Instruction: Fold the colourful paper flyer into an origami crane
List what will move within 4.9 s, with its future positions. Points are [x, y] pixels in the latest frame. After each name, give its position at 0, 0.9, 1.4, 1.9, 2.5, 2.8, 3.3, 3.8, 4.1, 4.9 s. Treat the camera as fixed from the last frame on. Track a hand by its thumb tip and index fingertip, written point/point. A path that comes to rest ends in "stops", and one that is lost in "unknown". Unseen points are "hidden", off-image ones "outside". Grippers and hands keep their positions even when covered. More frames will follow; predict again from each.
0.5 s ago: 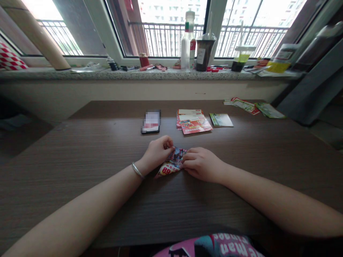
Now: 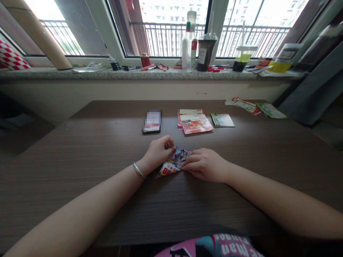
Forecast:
colourful folded paper flyer: [176, 161] [185, 146] [185, 146] [185, 146] [189, 154] [187, 156] [187, 161] [186, 160] [181, 155] [187, 159]
left hand: [174, 148]/[172, 148] [181, 158]/[185, 157] [182, 163]/[187, 159] [179, 168]/[190, 159] [186, 166]/[192, 161] [185, 165]/[186, 155] [182, 156]/[182, 148] [178, 158]/[186, 155] [175, 155]/[180, 146] [176, 164]/[189, 161]
right hand: [189, 171]/[183, 172] [191, 162]/[185, 159] [192, 162]/[186, 158] [193, 162]/[187, 160] [194, 158]/[191, 148] [195, 160]/[191, 153] [193, 164]/[187, 147] [193, 158]/[188, 142] [197, 153]/[191, 150] [199, 158]/[197, 161]

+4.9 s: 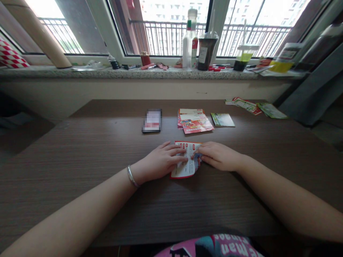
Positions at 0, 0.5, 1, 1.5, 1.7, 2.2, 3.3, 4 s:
colourful folded paper flyer: [187, 159] [195, 164] [194, 166] [193, 168] [191, 171] [192, 176] [192, 174] [188, 169]
left hand: [176, 164]/[189, 161] [184, 171]/[192, 161] [181, 165]/[186, 160] [185, 163]/[185, 151] [186, 163]/[184, 152] [185, 162]/[181, 157] [186, 161]/[183, 157] [185, 154]/[183, 154]
right hand: [200, 158]/[197, 161] [200, 152]/[205, 158] [194, 153]/[195, 153] [192, 157]/[190, 152] [190, 158]/[189, 154] [188, 158]/[188, 155] [190, 154]/[189, 155] [190, 153]/[188, 152]

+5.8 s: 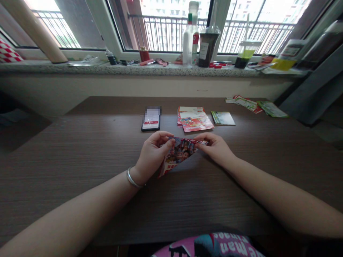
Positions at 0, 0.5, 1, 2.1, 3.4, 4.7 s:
colourful folded paper flyer: [180, 151] [178, 153] [177, 151] [179, 157] [178, 159] [183, 157]
left hand: [176, 141]/[173, 139] [173, 141]/[171, 140] [171, 140]/[170, 138] [173, 148]/[174, 149] [173, 147]/[177, 147] [184, 166]/[180, 152]
right hand: [194, 145]/[193, 141] [195, 144]/[193, 141] [196, 141]/[194, 141] [198, 146]/[197, 147] [190, 155]/[186, 153] [186, 161]/[185, 149]

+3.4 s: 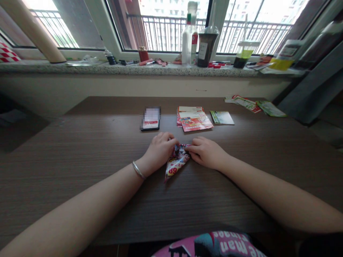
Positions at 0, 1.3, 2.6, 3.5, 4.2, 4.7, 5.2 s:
colourful folded paper flyer: [178, 158] [183, 155] [185, 153] [183, 150] [185, 143] stops
left hand: [173, 146]/[177, 145] [184, 165]/[181, 151] [184, 165]/[179, 154] [180, 158]/[182, 146] [182, 160]/[186, 156] [178, 156]/[183, 157] [176, 155]/[183, 153]
right hand: [190, 154]/[186, 152] [186, 159]/[185, 148] [208, 140]/[209, 139] [195, 159]/[185, 156] [192, 158]/[186, 154] [192, 157]/[186, 153] [197, 151]/[193, 150]

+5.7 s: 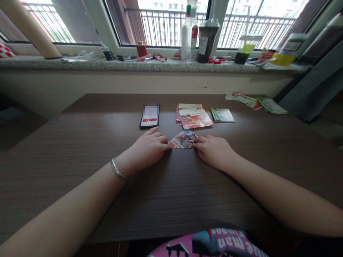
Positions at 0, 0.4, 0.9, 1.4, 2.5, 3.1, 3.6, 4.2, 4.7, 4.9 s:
left hand: [165, 149]/[172, 149] [155, 147]/[163, 151] [155, 142]/[158, 143] [176, 155]/[184, 149] [175, 156]/[182, 152] [175, 155]/[182, 152] [176, 154]/[183, 151] [177, 156]/[187, 149] [168, 154]/[177, 154] [163, 153]/[171, 155]
right hand: [198, 148]/[194, 148] [197, 149]/[193, 148] [196, 150]/[193, 148] [191, 154]/[182, 148] [200, 152]/[190, 151] [210, 151]/[203, 153] [214, 148]/[213, 152] [196, 153]/[185, 149] stops

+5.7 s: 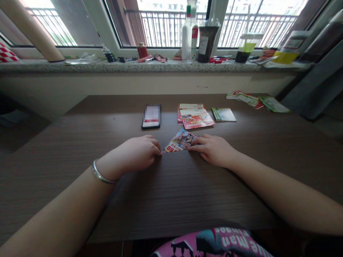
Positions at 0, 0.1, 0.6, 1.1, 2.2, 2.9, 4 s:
colourful folded paper flyer: [182, 141] [182, 142] [178, 147] [185, 151] [183, 146] [185, 141] [185, 144]
left hand: [153, 156]/[161, 159] [152, 156]/[158, 160] [168, 147]/[170, 141] [174, 155]/[178, 148] [176, 154]/[174, 153] [175, 155]/[178, 150] [179, 170]/[187, 158]
right hand: [198, 152]/[187, 149] [198, 152]/[187, 149] [200, 153]/[187, 149] [194, 153]/[192, 146] [194, 157]/[197, 155] [200, 141]/[198, 142] [196, 152]/[190, 146]

